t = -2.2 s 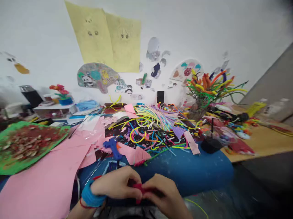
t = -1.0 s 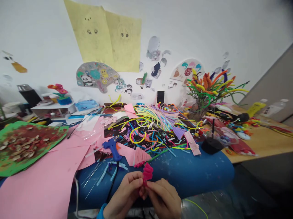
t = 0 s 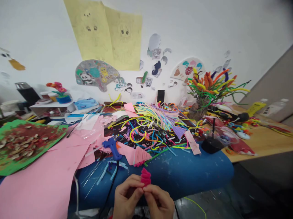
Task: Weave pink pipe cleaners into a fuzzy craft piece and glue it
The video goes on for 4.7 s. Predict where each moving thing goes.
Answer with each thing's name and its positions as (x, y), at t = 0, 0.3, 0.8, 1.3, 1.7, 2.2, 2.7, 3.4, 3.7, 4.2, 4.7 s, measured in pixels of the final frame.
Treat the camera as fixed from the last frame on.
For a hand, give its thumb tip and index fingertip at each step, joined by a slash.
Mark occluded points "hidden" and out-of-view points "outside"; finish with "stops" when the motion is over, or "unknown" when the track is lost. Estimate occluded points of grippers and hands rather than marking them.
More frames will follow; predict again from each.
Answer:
hot pink woven pipe cleaner piece: (146, 178) (146, 177) (148, 179) (142, 175) (145, 182) (144, 183) (143, 178) (140, 184) (138, 185) (138, 189) (136, 178)
left hand: (142, 188)/(143, 189) (140, 187)/(142, 189) (142, 187)/(144, 188) (141, 186)/(143, 182) (141, 190)/(143, 190) (138, 187)/(139, 189) (137, 180)/(138, 181) (148, 189)/(146, 192) (143, 182)/(142, 188) (144, 193)/(141, 198) (142, 178)/(141, 183)
right hand: (145, 189)/(142, 192) (143, 189)/(139, 193) (147, 186)/(146, 191) (143, 187)/(139, 190) (148, 187)/(147, 190) (142, 188)/(143, 186) (143, 185)/(142, 185) (147, 189)/(146, 190) (148, 184)/(144, 185) (145, 187)/(144, 187) (146, 187)/(139, 180)

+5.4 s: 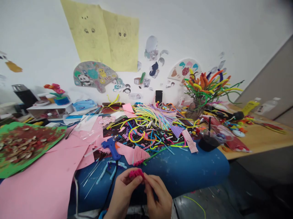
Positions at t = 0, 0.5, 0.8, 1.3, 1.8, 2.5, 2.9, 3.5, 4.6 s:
hot pink woven pipe cleaner piece: (136, 174) (135, 171) (134, 175) (133, 185) (133, 184) (135, 174) (132, 171) (132, 169) (134, 177)
left hand: (143, 176)/(141, 174) (143, 172)/(141, 180) (141, 179)/(136, 185) (134, 197)/(133, 201) (133, 196)/(135, 197) (139, 182)/(138, 184) (138, 171)/(136, 174) (141, 170)/(138, 175) (140, 185)/(136, 188)
right hand: (148, 183)/(142, 176) (145, 183)/(140, 183) (141, 187)/(141, 188) (136, 198)/(141, 194) (141, 189)/(140, 192) (146, 180)/(141, 181) (141, 182)/(136, 173) (142, 182)/(135, 178) (139, 186)/(139, 192)

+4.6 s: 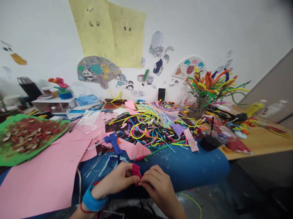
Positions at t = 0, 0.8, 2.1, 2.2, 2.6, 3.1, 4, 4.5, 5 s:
hot pink woven pipe cleaner piece: (136, 172) (143, 168) (142, 179) (141, 180) (145, 181) (143, 186) (142, 188) (141, 188) (139, 187)
left hand: (142, 179)/(138, 182) (137, 162)/(141, 164) (144, 181)/(141, 179) (143, 178)/(139, 178) (144, 185)/(143, 181) (144, 185)/(144, 187) (149, 188)/(147, 192) (148, 188)/(147, 191) (148, 185)/(146, 189)
right hand: (140, 180)/(140, 185) (146, 169)/(148, 170) (142, 180)/(142, 180) (143, 183)/(141, 178) (145, 185)/(148, 174) (147, 189)/(145, 182) (149, 193)/(146, 191) (148, 195)/(148, 182) (147, 195)/(145, 182)

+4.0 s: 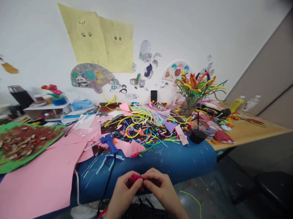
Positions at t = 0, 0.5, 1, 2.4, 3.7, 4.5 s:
hot pink woven pipe cleaner piece: (136, 179) (136, 179) (134, 178) (139, 193) (138, 185) (135, 184)
left hand: (143, 179)/(142, 184) (142, 179)/(141, 182) (142, 175)/(141, 180) (140, 190)/(140, 190) (135, 188)/(142, 176) (143, 185)/(143, 189)
right hand: (142, 182)/(140, 181) (141, 183)/(142, 173) (141, 183)/(139, 174) (143, 194)/(148, 189) (142, 191)/(155, 194) (142, 188)/(152, 190)

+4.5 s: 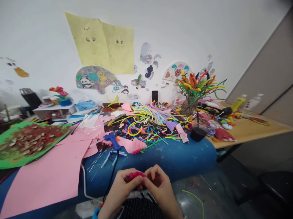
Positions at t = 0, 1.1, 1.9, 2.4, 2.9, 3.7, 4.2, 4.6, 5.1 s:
hot pink woven pipe cleaner piece: (137, 175) (135, 178) (134, 180) (135, 180) (141, 180) (136, 182) (134, 189) stops
left hand: (145, 176)/(144, 180) (145, 178)/(142, 186) (141, 178)/(138, 189) (144, 179)/(142, 184) (142, 173)/(143, 179) (137, 179)/(139, 179) (138, 183)/(139, 184) (137, 183)/(139, 187) (136, 181)/(138, 185)
right hand: (144, 178)/(153, 181) (147, 182)/(154, 193) (145, 178)/(141, 180) (147, 182)/(138, 180) (145, 177)/(139, 175) (136, 184)/(137, 183) (136, 188)/(137, 188) stops

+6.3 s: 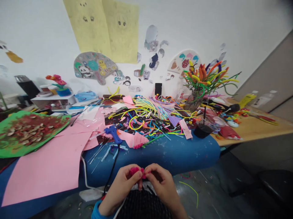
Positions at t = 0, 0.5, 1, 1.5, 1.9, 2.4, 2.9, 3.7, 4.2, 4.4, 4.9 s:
hot pink woven pipe cleaner piece: (138, 172) (136, 171) (138, 176) (143, 170) (144, 166) (145, 170) (144, 176) (145, 167) (143, 170) stops
left hand: (144, 169)/(143, 177) (145, 168)/(142, 178) (147, 176)/(142, 185) (143, 170)/(144, 169) (144, 167)/(145, 167) (145, 172)/(147, 178) (145, 173)/(148, 184) (145, 168)/(146, 169) (147, 170)/(146, 175) (147, 171)/(146, 178) (147, 171)/(146, 180)
right hand: (145, 172)/(144, 176) (145, 174)/(142, 181) (142, 180)/(147, 179) (149, 170)/(149, 173) (145, 170)/(144, 170) (146, 171)/(144, 171) (146, 176)/(142, 172) (148, 168)/(151, 159) (147, 171)/(150, 162) (148, 170)/(151, 161) (149, 167)/(153, 166)

